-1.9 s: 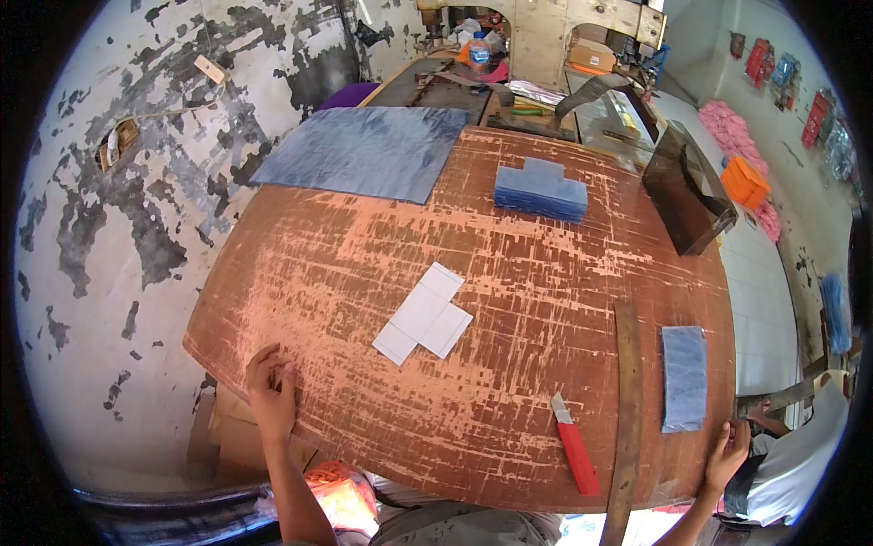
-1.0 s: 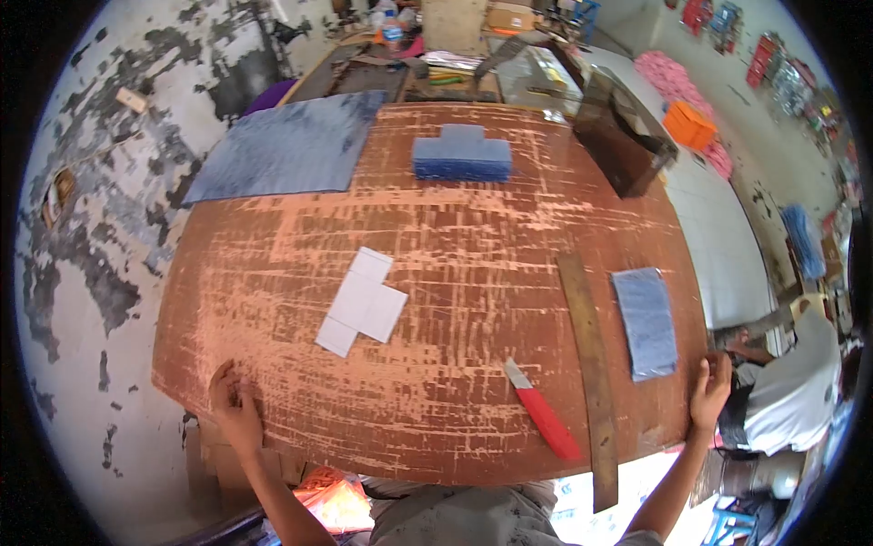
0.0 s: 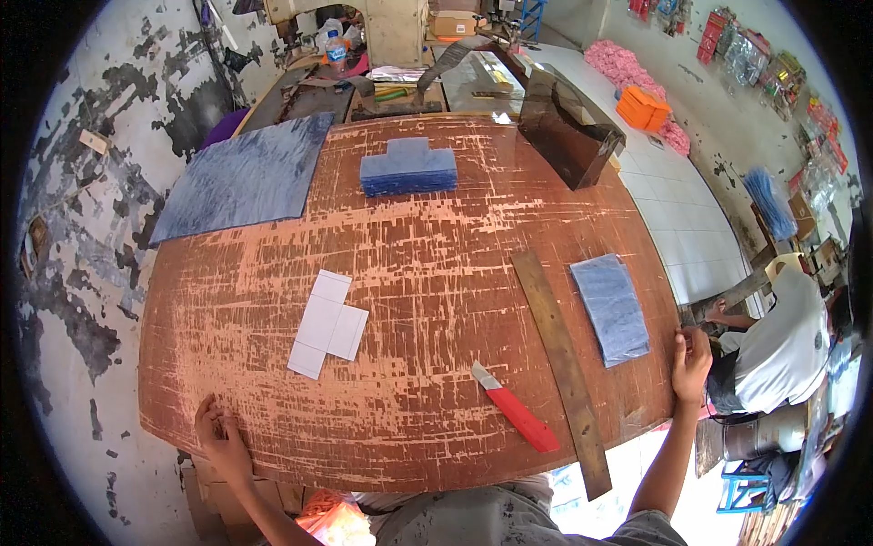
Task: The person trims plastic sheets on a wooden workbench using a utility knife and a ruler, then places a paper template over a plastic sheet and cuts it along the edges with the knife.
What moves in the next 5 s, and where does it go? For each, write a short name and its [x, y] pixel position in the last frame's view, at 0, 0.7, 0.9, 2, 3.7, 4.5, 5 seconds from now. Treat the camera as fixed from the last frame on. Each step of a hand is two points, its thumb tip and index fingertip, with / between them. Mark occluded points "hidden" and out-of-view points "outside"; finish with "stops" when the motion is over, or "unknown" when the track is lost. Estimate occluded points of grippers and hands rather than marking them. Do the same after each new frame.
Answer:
long brown metal ruler: [565, 369] [565, 369] [565, 369] [567, 365] [564, 339] stops
left hand: [222, 412]/[224, 413] [218, 422]/[223, 423] [306, 449]/[307, 437] [492, 492]/[498, 457] [325, 545]/[389, 487] [285, 436]/[271, 404] [286, 430]/[280, 402]
right hand: [682, 333]/[682, 336] [687, 344]/[687, 345] [641, 425]/[634, 427] [538, 496]/[563, 439] unknown

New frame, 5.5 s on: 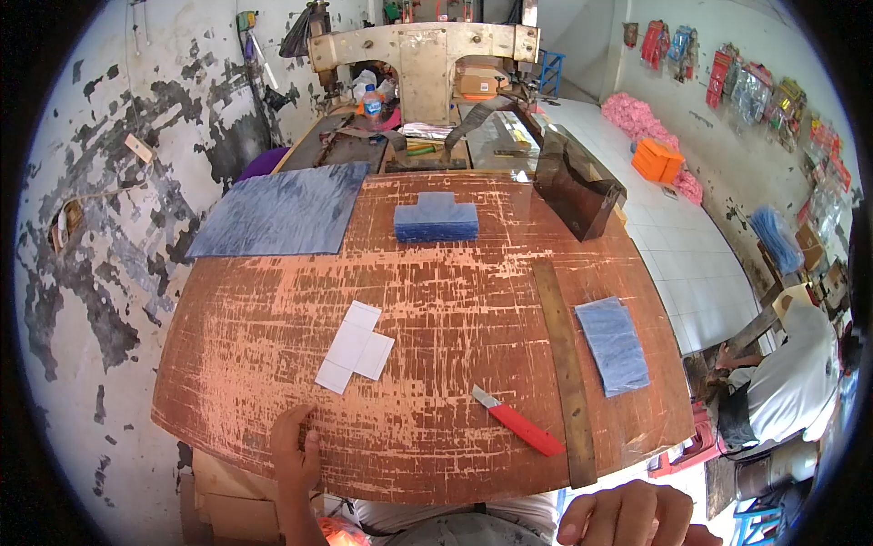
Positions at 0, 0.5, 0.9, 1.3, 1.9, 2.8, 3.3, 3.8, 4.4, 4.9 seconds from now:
right hand: [723, 539]/outside [721, 538]/outside [525, 427]/[524, 418] [635, 393]/[639, 380] [633, 389]/[640, 375] [630, 390]/[638, 376] stops

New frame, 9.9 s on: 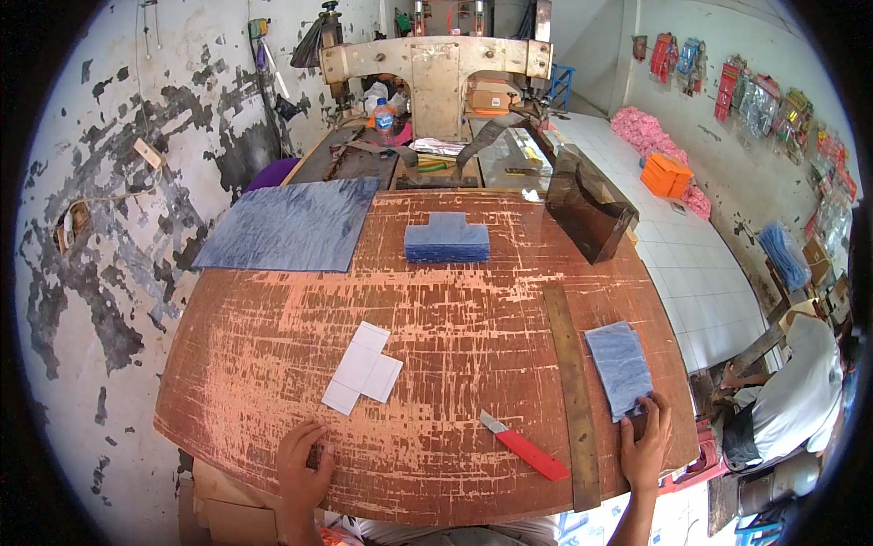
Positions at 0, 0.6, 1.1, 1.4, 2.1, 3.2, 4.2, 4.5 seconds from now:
bunch of small blue translucent plastic sheets: [621, 370] [621, 370] [621, 370] [619, 367] [589, 385] [481, 491] stops
left hand: [328, 450]/[323, 431] [326, 450]/[322, 430] [326, 452]/[322, 432] [326, 452]/[321, 431] [333, 461]/[330, 447] [494, 525]/[470, 446] [490, 511]/[473, 447] [489, 510]/[471, 447]

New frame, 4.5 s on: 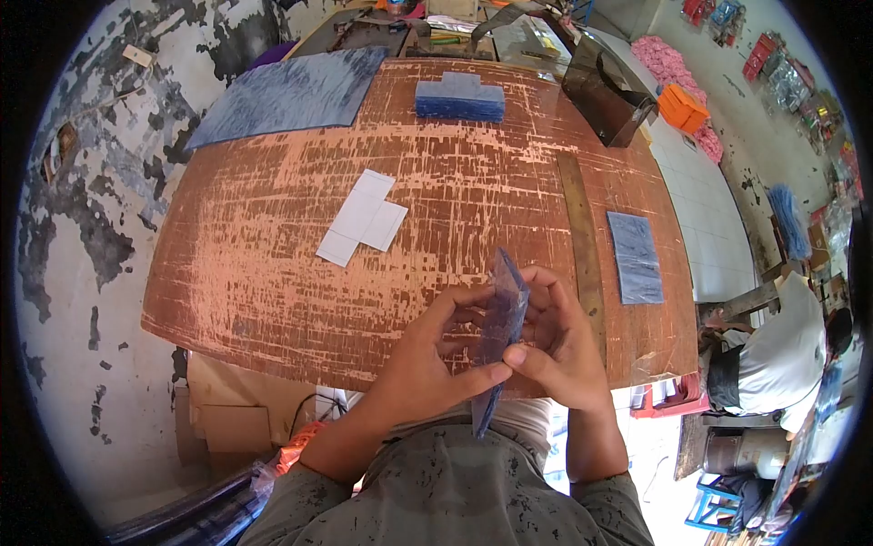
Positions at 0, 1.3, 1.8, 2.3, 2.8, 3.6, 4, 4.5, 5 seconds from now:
left hand: [507, 368]/[486, 291] [508, 364]/[487, 293] [501, 353]/[484, 286] [502, 356]/[487, 287] [498, 349]/[484, 287] [492, 341]/[482, 283] [494, 343]/[482, 285] [502, 352]/[481, 286] [500, 355]/[484, 286]

